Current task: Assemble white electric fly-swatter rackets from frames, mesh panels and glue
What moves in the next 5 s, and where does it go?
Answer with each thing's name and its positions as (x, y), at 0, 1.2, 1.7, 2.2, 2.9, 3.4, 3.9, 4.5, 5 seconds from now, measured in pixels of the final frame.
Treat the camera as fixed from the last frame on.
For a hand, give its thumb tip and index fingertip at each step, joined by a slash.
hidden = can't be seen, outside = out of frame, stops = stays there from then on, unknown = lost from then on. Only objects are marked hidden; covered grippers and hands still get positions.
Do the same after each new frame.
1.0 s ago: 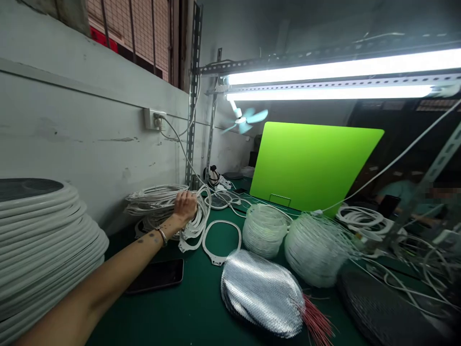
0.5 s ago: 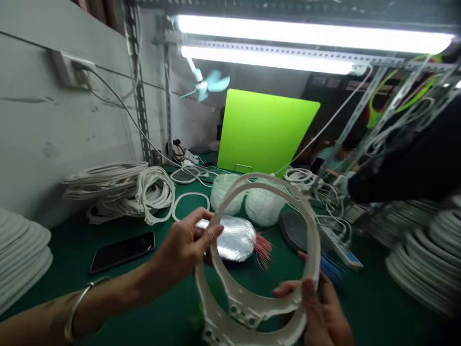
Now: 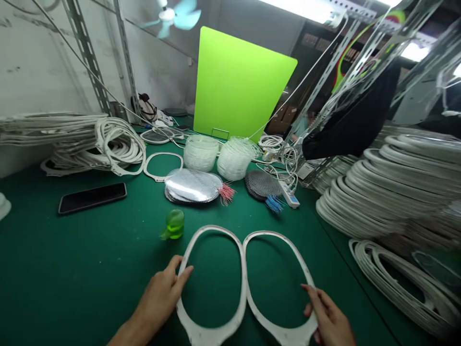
white oval racket frame: (279, 286) (263, 235) (263, 235) (263, 235) (263, 235) (263, 235) (263, 235) (266, 282) (275, 275)
white oval racket frame: (212, 284) (198, 271) stops
oval metal mesh with blue wire: hidden (266, 182) (266, 181) (267, 181) (267, 181) (267, 179) (275, 189) (306, 280) (309, 268)
right hand: (306, 282)/(302, 285) (278, 194)/(281, 193) (280, 189)/(280, 190) (276, 193)/(276, 194) (274, 193)/(273, 194) (282, 177)/(278, 179) (292, 206)/(285, 201) (320, 303)/(306, 291) (316, 294)/(310, 283)

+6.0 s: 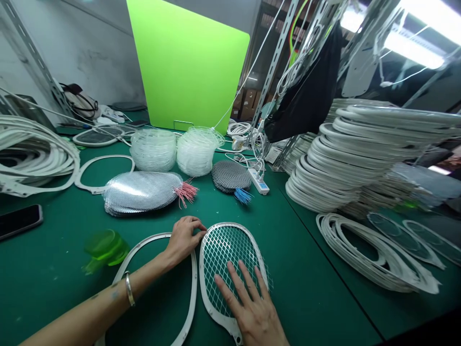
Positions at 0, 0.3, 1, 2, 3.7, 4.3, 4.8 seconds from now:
clear plastic ribbed spacer: hidden hidden hidden hidden hidden (195, 138) (224, 167)
left hand: (205, 230)/(206, 232) (205, 230)/(206, 232) (208, 253)/(222, 244) outside (224, 298)/(225, 257) (235, 238)/(244, 231) (227, 290)/(224, 260)
right hand: (240, 302)/(216, 276) (234, 302)/(213, 274) (231, 300)/(220, 266) unknown

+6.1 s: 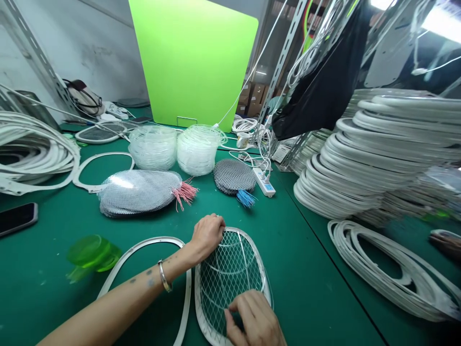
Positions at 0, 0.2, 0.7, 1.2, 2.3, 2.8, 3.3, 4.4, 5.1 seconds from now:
white oval racket frame: (233, 286) (233, 286) (233, 286) (233, 286) (233, 286) (233, 286) (233, 286) (298, 303) (290, 278)
oval metal mesh with blue wire: (233, 285) (233, 285) (233, 285) (233, 285) (233, 285) (233, 285) (233, 285) (298, 303) (289, 279)
clear plastic ribbed spacer: (235, 281) (234, 280) (232, 283) (232, 285) (228, 271) (227, 271) (226, 273) (295, 296) (293, 284)
left hand: (222, 226)/(223, 228) (222, 226)/(224, 228) (223, 228)/(221, 227) (226, 227)/(222, 226) (215, 342)/(234, 340) (215, 345)/(233, 341) outside outside/(228, 300) (244, 212)/(239, 222)
right hand: (234, 307)/(234, 320) (234, 306)/(233, 319) (232, 231)/(239, 236) (228, 219)/(233, 223) outside outside (243, 335)/(255, 332) (280, 251)/(276, 251) (250, 184)/(252, 184)

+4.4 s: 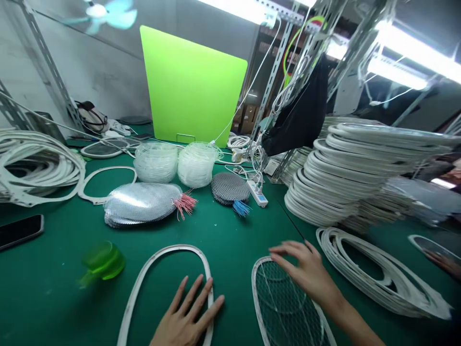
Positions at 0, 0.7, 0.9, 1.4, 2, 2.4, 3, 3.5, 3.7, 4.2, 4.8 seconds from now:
white oval racket frame: (292, 306) (285, 285) stops
white oval racket frame: (167, 300) (167, 300) (167, 300) (167, 300) (167, 300) (167, 300) (167, 300) (167, 300) (167, 300) (180, 305) (183, 299)
oval metal mesh with blue wire: (292, 306) (285, 286) stops
oval metal mesh with blue wire: (230, 185) (230, 185) (230, 183) (229, 183) (229, 183) (230, 182) (234, 223) (211, 291) (194, 294) (193, 295) (188, 298)
clear plastic ribbed spacer: (291, 304) (288, 291) stops
left hand: outside/(228, 299) (240, 219)/(236, 228) (238, 192)/(236, 207) (239, 186)/(240, 190) (242, 191)/(235, 200) (233, 173)/(232, 176) outside/(197, 296) outside/(154, 293) (130, 319)/(136, 290) (154, 302)/(161, 289) (194, 304)/(197, 269)
right hand: (273, 253)/(269, 255) (245, 195)/(247, 195) (247, 187)/(248, 188) (242, 186)/(242, 188) (245, 180)/(244, 182) (246, 181)/(243, 187) (240, 236)/(240, 226) (212, 307)/(222, 292) (195, 303)/(205, 293) (194, 304)/(202, 298) (209, 331)/outside

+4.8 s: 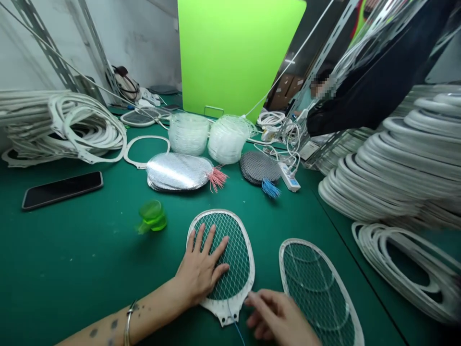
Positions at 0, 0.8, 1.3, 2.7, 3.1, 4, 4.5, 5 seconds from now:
left hand: (227, 264)/(229, 236) outside/(244, 337) outside/(248, 336) (240, 342)/outside (225, 303)/(228, 271) unknown
right hand: (244, 287)/(245, 306) (226, 298)/(214, 252) (225, 301)/(214, 252) (227, 311)/(215, 252) (229, 313)/(215, 251) (184, 125)/(189, 123) (185, 123)/(188, 118) (185, 135)/(183, 135)

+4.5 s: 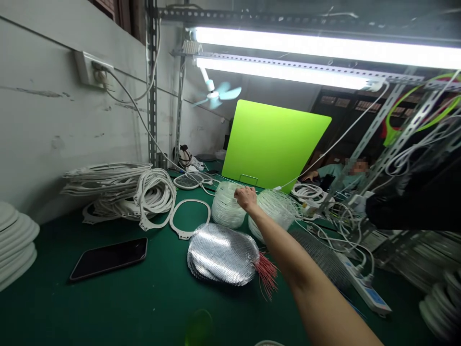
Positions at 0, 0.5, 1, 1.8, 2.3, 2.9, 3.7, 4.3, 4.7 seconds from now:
clear plastic ribbed spacer: (230, 193) (248, 208) outside outside outside outside outside outside outside
right hand: (233, 197)/(235, 192) (250, 227)/(244, 223) outside outside outside outside outside outside outside

